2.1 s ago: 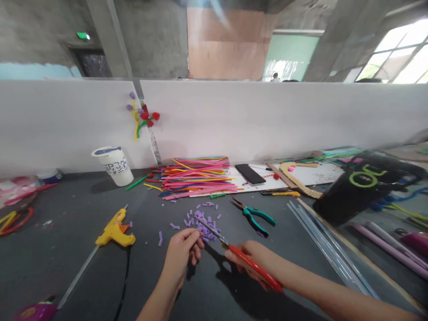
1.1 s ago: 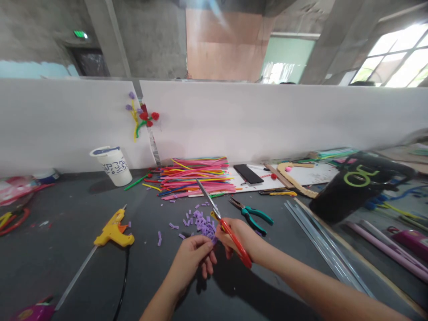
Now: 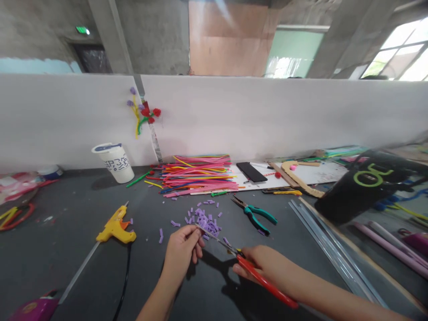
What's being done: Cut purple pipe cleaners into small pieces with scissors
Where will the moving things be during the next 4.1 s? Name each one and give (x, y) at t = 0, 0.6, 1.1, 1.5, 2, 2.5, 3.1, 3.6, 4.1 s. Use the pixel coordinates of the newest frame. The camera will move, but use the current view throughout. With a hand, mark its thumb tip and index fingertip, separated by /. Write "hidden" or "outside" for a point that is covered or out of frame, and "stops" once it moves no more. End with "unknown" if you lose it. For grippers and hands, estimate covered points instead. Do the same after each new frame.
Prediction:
red and yellow handled scissors: (242, 259) (242, 259) (241, 258) (234, 230) (222, 227) (226, 224) (226, 229) (225, 230) (236, 222)
short purple pipe cleaner piece: (201, 231) (201, 231) (201, 231) (212, 237) (212, 240) (215, 239) (216, 241) (217, 242) (213, 237)
left hand: (203, 229)/(204, 238) (203, 229)/(204, 238) (204, 230)/(204, 242) (213, 235)/(215, 243) (210, 244)/(216, 242) (216, 238)/(216, 241) (218, 240)/(215, 248) (219, 244)/(216, 251) (209, 237)/(209, 240)
right hand: (234, 267)/(249, 278) (234, 268)/(249, 279) (231, 266)/(250, 280) (225, 241)/(230, 245) (217, 239)/(220, 238) (213, 236)/(221, 237) (216, 241)/(223, 242) (220, 245)/(224, 245) (221, 231)/(226, 236)

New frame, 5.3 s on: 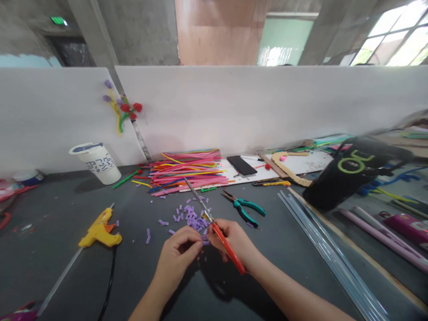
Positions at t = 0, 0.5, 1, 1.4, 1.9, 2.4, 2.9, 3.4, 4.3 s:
red and yellow handled scissors: (215, 225) (216, 223) (212, 228) (211, 228) (213, 230) (209, 236) (214, 229) (210, 231) (238, 267)
short purple pipe cleaner piece: (205, 241) (203, 239) (203, 239) (199, 237) (201, 236) (204, 245) (204, 241) (201, 242) (194, 236)
left hand: (203, 242)/(204, 249) (203, 239)/(202, 246) (203, 239)/(203, 247) (198, 235)/(199, 241) (200, 234)/(204, 242) (208, 247)/(209, 257) (206, 243)/(206, 252) (203, 242)/(203, 244) (195, 238)/(195, 244)
right hand: (204, 238)/(212, 239) (207, 238)/(212, 239) (207, 243)/(211, 243) (200, 241)/(206, 240) (208, 246)/(211, 246) (210, 250)/(211, 248) (200, 245)/(209, 242) (200, 240)/(209, 242) (227, 286)/(241, 275)

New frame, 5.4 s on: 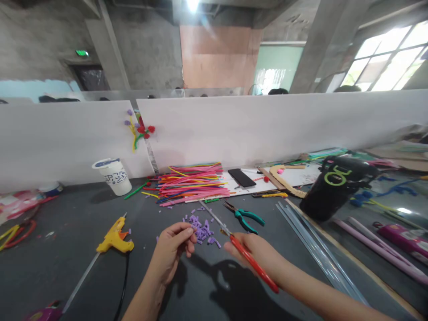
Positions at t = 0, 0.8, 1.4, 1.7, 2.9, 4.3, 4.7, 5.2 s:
red and yellow handled scissors: (233, 239) (218, 230) (226, 224) (226, 226) (224, 228) (228, 223) stops
left hand: (194, 229)/(195, 230) (167, 218)/(168, 221) (153, 196)/(151, 192) (150, 202)/(149, 200) (145, 232)/(144, 230) (172, 207)/(173, 211) stops
right hand: (224, 246)/(235, 258) (219, 239)/(222, 234) (225, 229)/(225, 226) (224, 232)/(225, 227) (224, 235)/(224, 228) (227, 232)/(230, 226) stops

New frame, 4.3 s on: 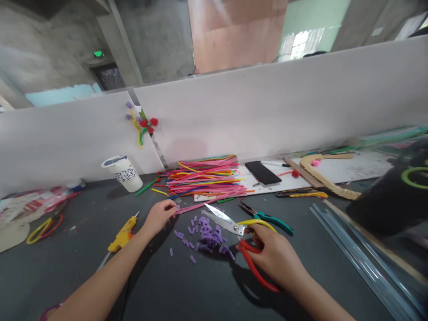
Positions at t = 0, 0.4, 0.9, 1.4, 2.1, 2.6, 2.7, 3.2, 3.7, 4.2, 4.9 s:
red and yellow handled scissors: (242, 232) (242, 232) (243, 232) (243, 232) (242, 233) (247, 226) (251, 223) (257, 218) (253, 221) (250, 227) (233, 232)
left hand: (178, 209)/(179, 212) (177, 206)/(178, 209) (179, 204)/(180, 208) (184, 209)/(186, 213) (185, 207)/(185, 211) (201, 216)/(200, 221) (208, 212)/(211, 215) (222, 221)/(233, 217) (165, 239)/(171, 237) (180, 239)/(181, 242) (188, 241)/(191, 234)
right hand: (240, 245)/(245, 235) (240, 244)/(245, 234) (242, 245)/(247, 238) (242, 242)/(246, 236) (243, 243)/(247, 238) (246, 236)/(252, 232) (248, 234)/(254, 229) (250, 229)/(258, 227) (249, 233)/(254, 228) (244, 237)/(253, 236) (243, 247)/(242, 229)

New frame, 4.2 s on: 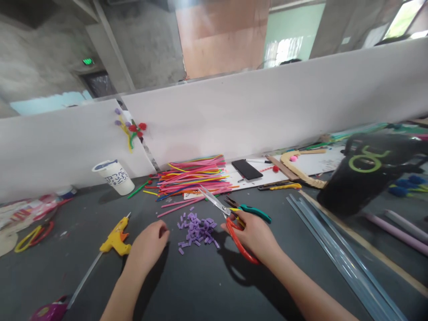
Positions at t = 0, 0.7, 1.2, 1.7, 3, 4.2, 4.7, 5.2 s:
red and yellow handled scissors: (230, 217) (215, 222) (218, 222) (215, 246) hidden (260, 307) outside outside
short purple pipe cleaner piece: hidden hidden hidden (206, 260) hidden outside outside outside
left hand: (169, 233)/(169, 236) (174, 232)/(178, 227) (170, 232)/(177, 230) (204, 279)/(206, 274) outside outside/(213, 311) outside outside
right hand: (224, 225)/(233, 225) (223, 234)/(223, 219) (219, 237)/(221, 222) (207, 262)/(216, 254) unknown

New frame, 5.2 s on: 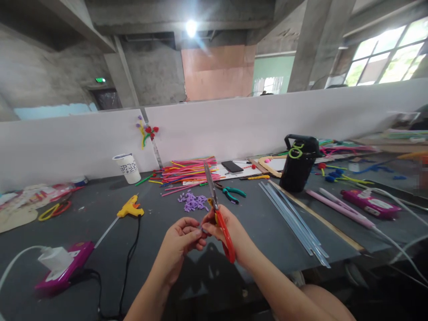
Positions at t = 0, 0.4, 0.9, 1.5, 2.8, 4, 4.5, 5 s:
red and yellow handled scissors: (218, 213) (218, 213) (213, 206) (220, 196) (210, 216) (215, 242) (207, 234) (222, 217)
short purple pipe cleaner piece: (202, 229) (203, 230) (203, 218) (207, 210) (206, 229) (178, 213) (169, 209) (149, 202)
left hand: (204, 231)/(199, 226) (199, 223)/(203, 237) (201, 220)/(202, 222) (200, 225)/(193, 238) (207, 230)/(206, 233) (181, 217)/(178, 217) (175, 211)/(171, 211) (152, 205)/(151, 204)
right hand: (203, 226)/(209, 220) (202, 224)/(211, 218) (204, 219)/(208, 210) (206, 208)/(213, 204) (207, 231)/(209, 221) (213, 259)/(223, 257) (205, 250)/(214, 247) (214, 228)/(222, 235)

